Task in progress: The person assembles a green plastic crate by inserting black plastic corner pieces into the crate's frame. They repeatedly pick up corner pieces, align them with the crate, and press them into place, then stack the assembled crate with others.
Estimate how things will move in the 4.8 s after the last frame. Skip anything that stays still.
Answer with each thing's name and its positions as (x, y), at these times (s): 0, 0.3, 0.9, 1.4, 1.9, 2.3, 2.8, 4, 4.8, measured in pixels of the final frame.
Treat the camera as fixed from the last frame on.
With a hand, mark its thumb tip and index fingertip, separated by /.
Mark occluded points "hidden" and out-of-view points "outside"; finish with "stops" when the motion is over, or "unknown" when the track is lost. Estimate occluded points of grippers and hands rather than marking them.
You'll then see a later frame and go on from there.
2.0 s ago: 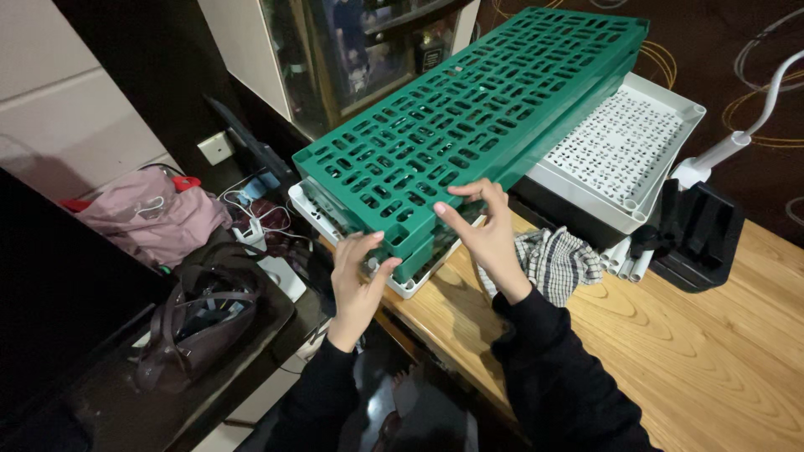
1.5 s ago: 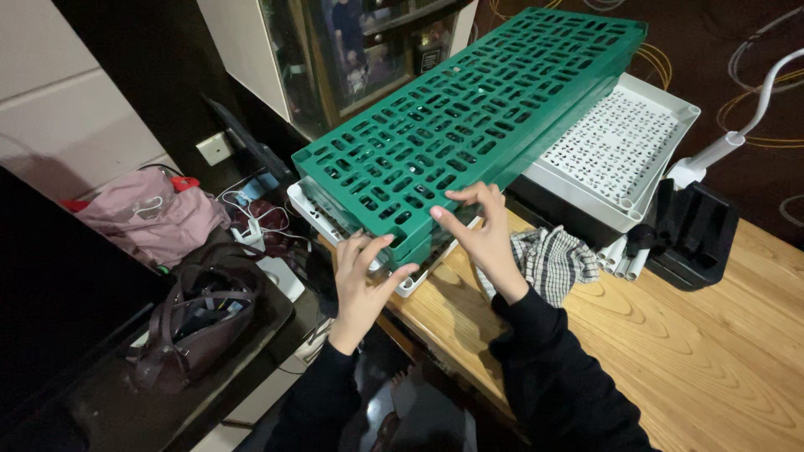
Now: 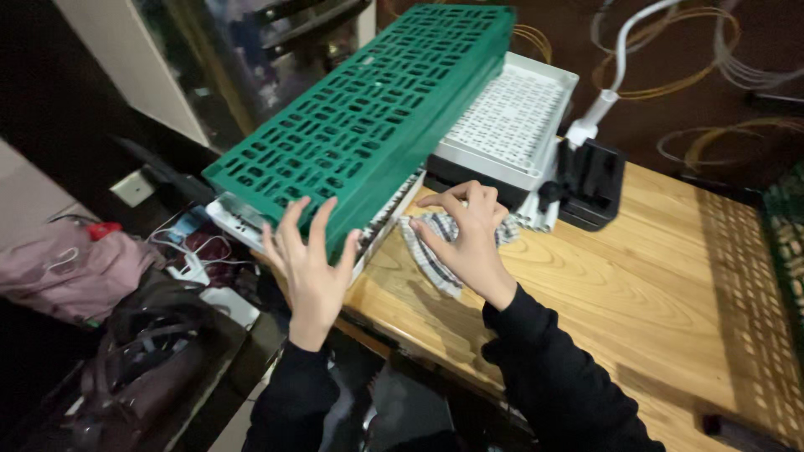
green perforated plastic shelf panel: (789, 264) (789, 264) (789, 264) (789, 264) outside outside outside outside outside
black square plastic tube: hidden hidden outside outside outside outside outside outside (768, 337)
left hand: (354, 234)/(331, 203) (421, 237)/(410, 206) (695, 345)/(737, 287) outside outside outside outside outside outside
right hand: (412, 228)/(422, 207) (466, 237)/(477, 218) (707, 316)/(753, 292) outside outside outside outside outside outside

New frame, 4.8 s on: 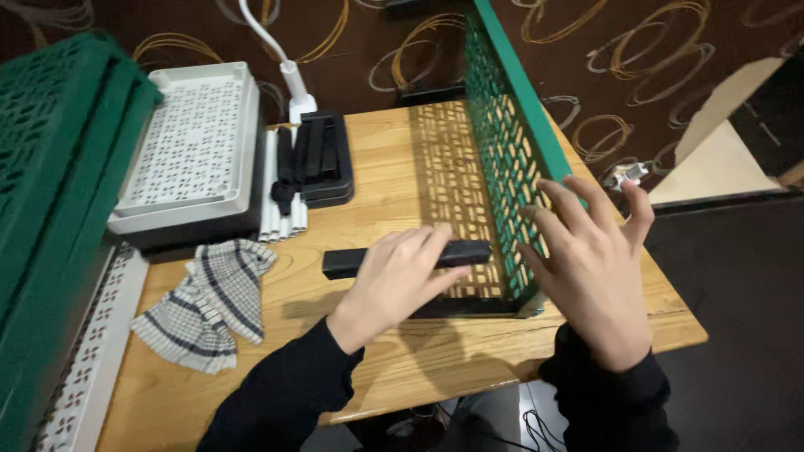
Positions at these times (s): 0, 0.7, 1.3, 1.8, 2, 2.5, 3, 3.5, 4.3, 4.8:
green perforated plastic shelf panel: (515, 144) (531, 137) stops
black square plastic tube: (406, 259) (304, 245) (326, 235) (337, 232) (332, 238) (332, 238) (332, 250) (332, 248) (303, 223) (265, 193)
left hand: (464, 271)/(444, 230) (342, 251)/(330, 222) (311, 257)/(310, 235) (310, 251)/(309, 229) (307, 251)/(308, 230) (314, 252)/(311, 231) (349, 284)/(339, 243) (352, 287)/(351, 251) (317, 278)/(302, 247) (287, 249)/(266, 222)
right hand: (517, 248)/(524, 213) (358, 236)/(340, 216) (383, 231)/(368, 211) (398, 232)/(397, 211) (388, 241)/(394, 223) (384, 243)/(387, 232) (371, 270)/(387, 273) (367, 279)/(381, 281) (335, 252)/(323, 223) (284, 216)/(279, 198)

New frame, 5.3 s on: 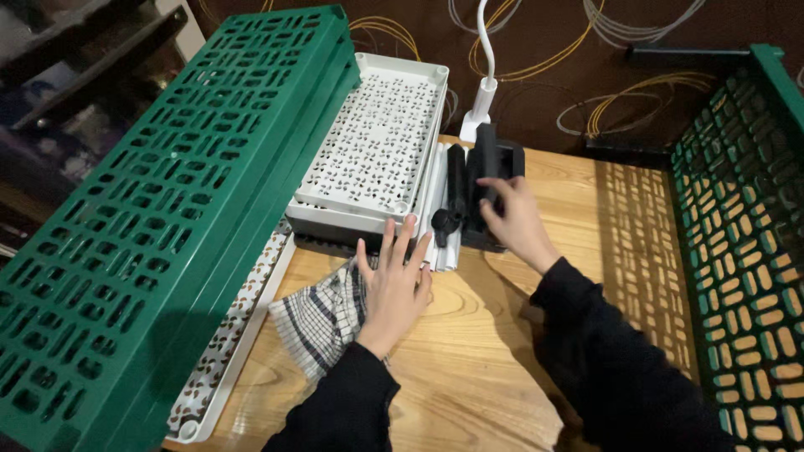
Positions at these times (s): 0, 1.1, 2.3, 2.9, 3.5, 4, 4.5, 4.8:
green perforated plastic shelf panel: (751, 232) (751, 232) (751, 232) (751, 232) (756, 275) (735, 266) (729, 263) (740, 272)
black square plastic tube: hidden hidden outside outside outside outside (590, 435) (589, 443)
left hand: (425, 270)/(428, 235) (437, 276)/(437, 250) (572, 445)/(585, 414) (570, 448)/(575, 414) (559, 442)/(569, 410) outside/(601, 422) outside/(634, 437) outside/(643, 432)
right hand: (484, 201)/(483, 180) (505, 263)/(519, 261) outside/(614, 427) outside/(608, 425) outside/(609, 437) outside outside outside

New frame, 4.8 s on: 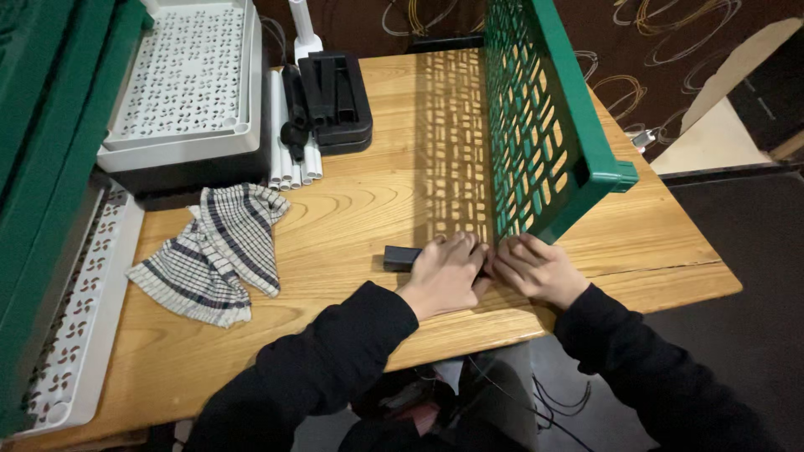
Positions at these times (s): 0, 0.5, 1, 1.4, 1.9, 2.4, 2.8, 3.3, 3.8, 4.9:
green perforated plastic shelf panel: (538, 116) (540, 113) (478, 137) (472, 147) stops
black square plastic tube: (440, 261) (401, 237) (352, 228) (342, 224) (342, 219) (339, 201) (339, 141) (318, 113) (319, 52) (280, 101)
left hand: (490, 282)/(482, 242) (450, 250)/(432, 225) (382, 229)/(378, 200) (369, 213)/(359, 186) (369, 209)/(358, 180) (360, 208)/(356, 179) (294, 167)/(286, 135) (292, 164)/(266, 140) (269, 160)/(242, 126) (266, 171)/(259, 148)
right hand: (510, 263)/(496, 250) (481, 279)/(481, 264) (408, 253)/(404, 219) (398, 284)/(408, 234) (390, 272)/(386, 216) (379, 206)/(372, 179) (380, 140)/(374, 119) (312, 132)/(322, 96) (302, 86)/(318, 27) (258, 111)/(260, 95)

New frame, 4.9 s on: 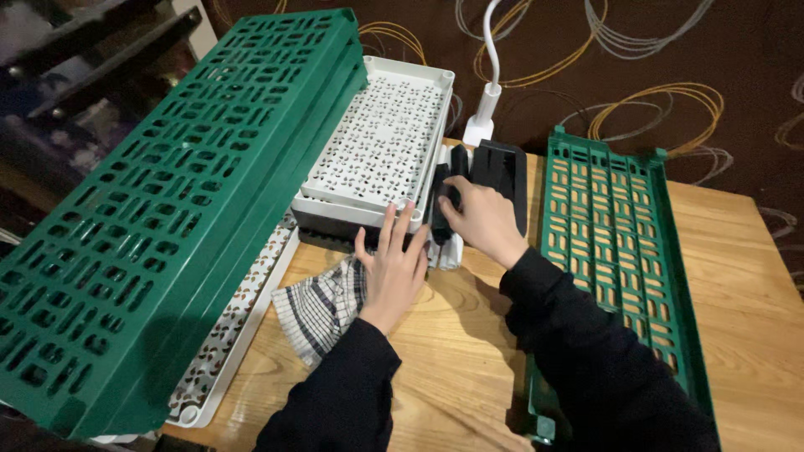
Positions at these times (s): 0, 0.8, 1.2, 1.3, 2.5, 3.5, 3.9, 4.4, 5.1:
green perforated plastic shelf panel: (618, 270) (604, 279) (632, 278) (638, 274) (626, 281) (626, 268) (671, 269) (681, 308) (615, 295)
black square plastic tube: (452, 182) (441, 203) stops
left hand: (423, 252)/(425, 230) (475, 297)/(481, 278) (506, 312)/(510, 294) (527, 325)/(533, 306) (587, 351)/(589, 321) (599, 365)/(590, 349) (595, 357)/(596, 346) (595, 374)/(597, 348) (707, 372)/(696, 305)
right hand: (441, 200)/(447, 184) (530, 282)/(546, 271) (579, 269)/(593, 275) (601, 260)/(617, 272) (631, 333)/(639, 311) (748, 332)/(752, 330) outside outside (718, 279)/(700, 260)

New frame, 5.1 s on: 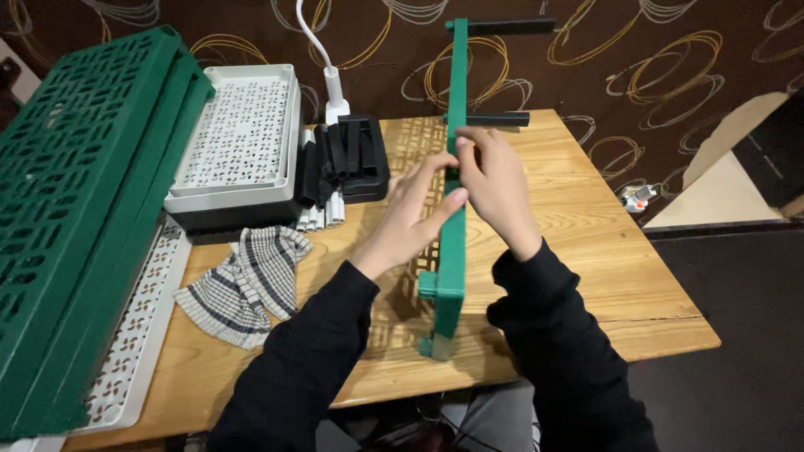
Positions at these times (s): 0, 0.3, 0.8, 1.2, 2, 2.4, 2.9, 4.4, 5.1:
green perforated plastic shelf panel: (452, 195) (433, 197) (448, 218) (484, 238) (437, 250) (409, 256) (387, 258) (364, 235) (364, 235)
left hand: (462, 195)/(455, 161) (436, 202)/(426, 175) (396, 234)/(395, 207) (411, 263)/(414, 238) (355, 266)/(384, 243) (323, 263)/(358, 245) (296, 255)/(327, 233) (527, 222)/(532, 200) (527, 222)/(531, 201)
right hand: (462, 139)/(457, 134) (443, 164)/(433, 134) (406, 214)/(406, 178) (415, 247)/(415, 222) (447, 225)/(454, 198) (430, 243)/(434, 205) (405, 246)/(412, 212) (539, 200)/(557, 176) (539, 207)/(555, 188)

